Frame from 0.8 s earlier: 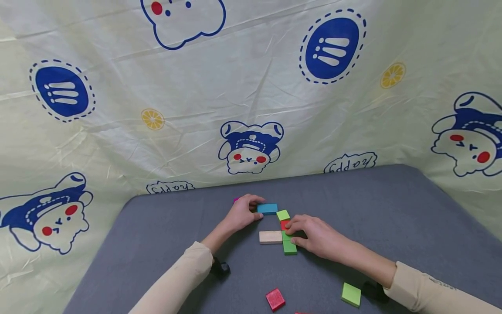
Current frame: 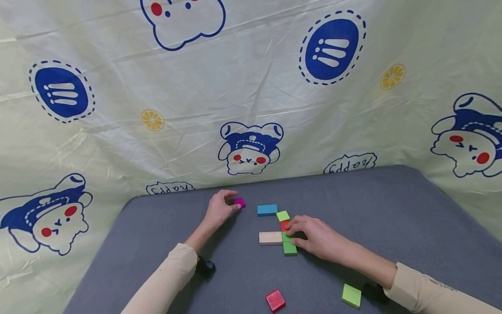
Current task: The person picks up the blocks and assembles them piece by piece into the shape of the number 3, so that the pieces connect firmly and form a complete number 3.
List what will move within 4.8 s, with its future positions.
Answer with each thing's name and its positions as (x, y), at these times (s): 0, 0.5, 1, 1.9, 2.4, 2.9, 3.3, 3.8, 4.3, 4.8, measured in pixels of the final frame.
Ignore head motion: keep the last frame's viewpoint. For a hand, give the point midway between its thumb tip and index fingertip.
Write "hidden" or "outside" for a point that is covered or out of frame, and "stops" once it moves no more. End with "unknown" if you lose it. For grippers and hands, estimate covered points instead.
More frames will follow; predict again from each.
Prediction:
magenta square block: (239, 203) (241, 205) (243, 209) (249, 212) stops
left hand: (248, 199) (252, 204) (254, 208) (260, 212) (261, 212) (262, 213) (258, 210) (265, 226) (275, 237) (275, 236)

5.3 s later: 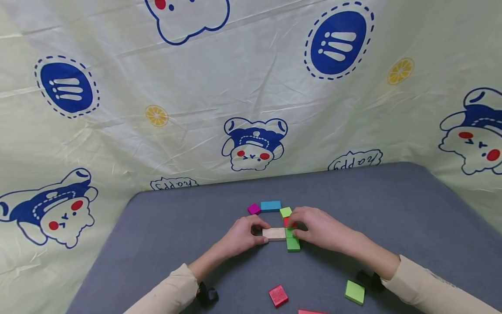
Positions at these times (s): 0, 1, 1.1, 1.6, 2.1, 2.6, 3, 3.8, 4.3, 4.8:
light green square block: (355, 292) (355, 292) (355, 292) (354, 291) (351, 291) (340, 287) (323, 280) (299, 265) (296, 263) (295, 262)
right hand: (298, 231) (334, 272) (339, 277) (355, 291) (355, 295) (344, 292) (328, 283) (304, 267) (301, 265) (302, 263)

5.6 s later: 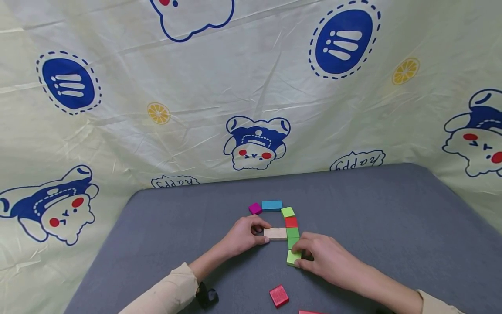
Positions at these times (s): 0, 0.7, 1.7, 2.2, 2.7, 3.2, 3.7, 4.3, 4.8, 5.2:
long red rectangular block: (310, 312) (310, 312) (310, 312) (310, 312) (310, 312) (310, 312) (310, 312) (312, 307) (288, 281) (280, 275)
left hand: (279, 232) (279, 232) (279, 232) (280, 232) (289, 237) (311, 290) (314, 311) (313, 302) (292, 277) (284, 273)
right hand: (301, 258) (300, 236) stops

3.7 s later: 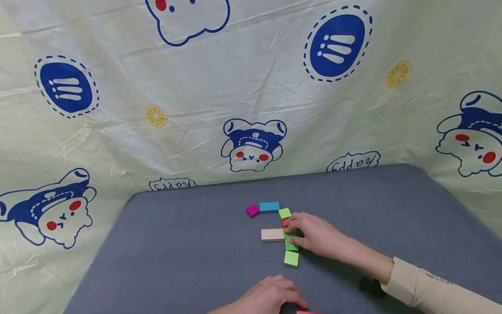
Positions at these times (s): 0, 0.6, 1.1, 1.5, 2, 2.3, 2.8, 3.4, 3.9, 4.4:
long red rectangular block: (307, 312) (308, 307) (285, 281) (277, 276) stops
red square block: (276, 297) (276, 297) (276, 297) (276, 297) (276, 297) (276, 297) (276, 297) (276, 300) (266, 285) (254, 267)
left hand: (311, 311) (310, 301) (289, 277) (281, 274) (281, 274) (281, 272) (284, 279) (289, 300) (279, 284) (267, 267)

